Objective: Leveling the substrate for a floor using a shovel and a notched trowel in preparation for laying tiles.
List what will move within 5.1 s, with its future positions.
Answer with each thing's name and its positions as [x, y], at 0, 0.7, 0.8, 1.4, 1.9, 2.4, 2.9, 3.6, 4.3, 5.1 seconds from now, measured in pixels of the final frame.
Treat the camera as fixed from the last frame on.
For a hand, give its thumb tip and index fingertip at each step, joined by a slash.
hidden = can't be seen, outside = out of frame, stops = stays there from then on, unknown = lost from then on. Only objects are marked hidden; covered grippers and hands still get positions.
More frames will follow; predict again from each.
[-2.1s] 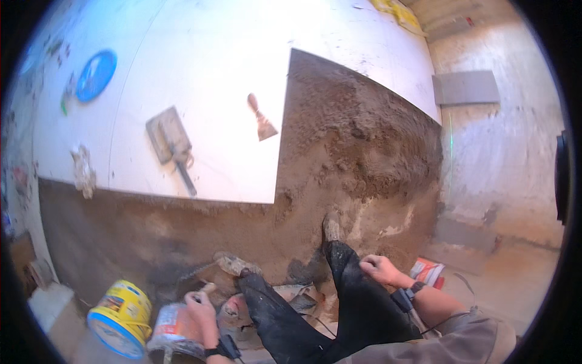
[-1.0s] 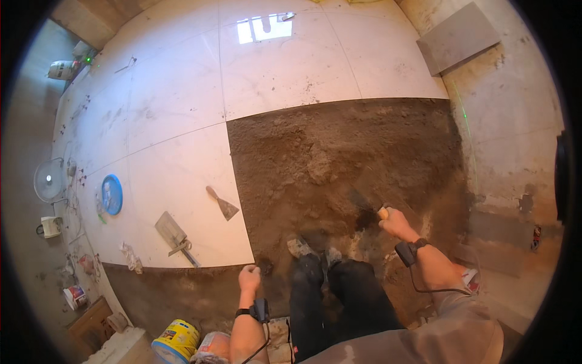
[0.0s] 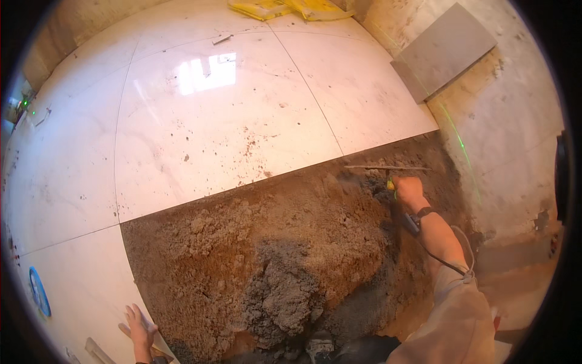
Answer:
notched trowel with wooden handle: [387, 174] [361, 172] [362, 168] [261, 188] [238, 193] [219, 198] [208, 200] [262, 199] [202, 155] [370, 186]
right hand: [398, 185]/[397, 182] [367, 192]/[362, 175] [365, 188]/[360, 174] [286, 202]/[282, 194] [259, 208]/[256, 202] [236, 216]/[231, 208] [225, 208]/[224, 203] [273, 208]/[279, 203] [202, 156]/[203, 157] [370, 206]/[370, 197]

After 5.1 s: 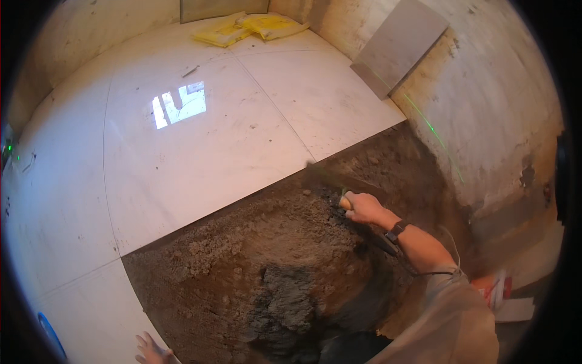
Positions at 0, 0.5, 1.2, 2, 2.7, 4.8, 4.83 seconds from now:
notched trowel with wooden handle: [344, 185] [329, 162] [337, 202] [334, 286] [314, 279] [278, 303] [275, 300]
left hand: [171, 354]/[144, 333] [170, 356]/[144, 335] [171, 354]/[144, 332] [168, 341]/[151, 330] [148, 352]/[138, 345] outside/[143, 361] [152, 363]/[144, 358]
right hand: [348, 203]/[346, 195] [342, 170]/[339, 170] [345, 222]/[343, 214] [335, 304]/[335, 294] [332, 294]/[328, 288] [304, 307]/[297, 304] [300, 304]/[293, 301]

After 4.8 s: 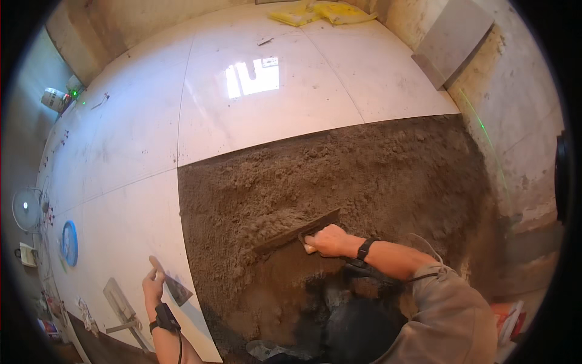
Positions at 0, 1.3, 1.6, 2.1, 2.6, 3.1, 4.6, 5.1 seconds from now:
notched trowel with wooden handle: [298, 234] [323, 175] [307, 243] [345, 247] [347, 202] [334, 230] [311, 249] [244, 201]
left hand: [160, 270]/[155, 267] [159, 274]/[155, 270] [153, 284]/[148, 280] [151, 280]/[147, 275] [154, 282]/[149, 279] [154, 279]/[149, 277] [173, 311]/[164, 304] [170, 272]/[153, 268]
right hand: [320, 245]/[315, 240] [326, 197]/[325, 192] [316, 257]/[311, 254] [370, 260]/[361, 252] [359, 223]/[355, 214] [347, 242]/[346, 239] [328, 262]/[319, 254] [270, 216]/[263, 206]

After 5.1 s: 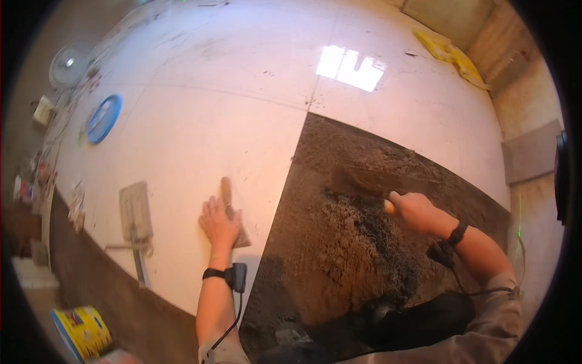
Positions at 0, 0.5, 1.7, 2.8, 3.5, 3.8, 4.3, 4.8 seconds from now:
notched trowel with wooden handle: [382, 187] [340, 188] [283, 260] [290, 331] [291, 331] [330, 235] [334, 282] [334, 254]
left hand: [238, 211]/[217, 197] [238, 215]/[232, 201] [239, 210]/[232, 196] [192, 299]/[189, 292] [188, 305]/[185, 297] [198, 275]/[196, 268] [220, 266]/[218, 259] [226, 272]/[219, 264]
right hand: [399, 213]/[399, 201] [359, 177]/[356, 195] [298, 253]/[297, 262] [306, 333]/[291, 329] [306, 334]/[302, 320] [332, 265]/[335, 254] [339, 309]/[339, 298] [346, 278]/[345, 268]

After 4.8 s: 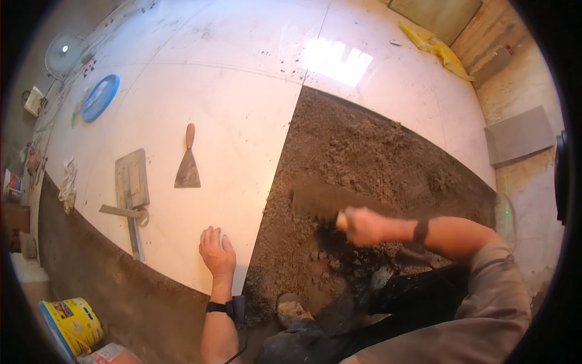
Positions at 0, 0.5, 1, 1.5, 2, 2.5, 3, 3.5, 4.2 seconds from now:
notched trowel with wooden handle: [336, 206] [357, 190] [363, 158] [370, 133] [391, 161] [372, 158] [390, 153] stops
left hand: [226, 236]/[219, 227] [235, 196]/[223, 186] [245, 160]/[229, 153] [244, 163]/[229, 155] [243, 161]/[228, 153] [305, 168]/[293, 152] [255, 140]/[241, 131] [259, 142]/[245, 133] [261, 134]/[246, 128]
right hand: [348, 232]/[347, 223] [373, 212]/[372, 208] [376, 175]/[373, 170] [375, 154]/[375, 146] [398, 186]/[400, 176] [387, 183]/[387, 171] [324, 123]/[326, 111] [284, 96]/[297, 82] [280, 131]/[285, 125]

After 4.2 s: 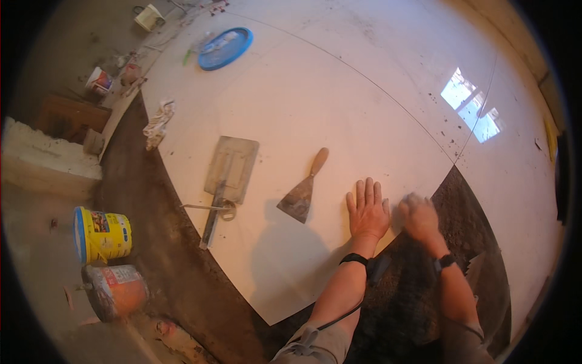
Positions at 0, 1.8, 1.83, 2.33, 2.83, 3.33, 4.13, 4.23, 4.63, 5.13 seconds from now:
flat rectangular tile beater with long handle: [229, 173] [373, 186] [369, 186] [371, 156] [383, 168] [377, 163] stops
left hand: [385, 197]/[374, 180] [333, 218]/[328, 209] [326, 215]/[318, 202] [327, 215]/[317, 197] unknown
right hand: [404, 204]/[411, 196] [384, 241]/[378, 248] [376, 240]/[370, 248] [380, 208]/[378, 218] [389, 208]/[387, 220] [393, 203]/[388, 218] [427, 174]/[439, 165] [432, 166]/[447, 156] [430, 163]/[446, 155] [431, 251]/[432, 244]

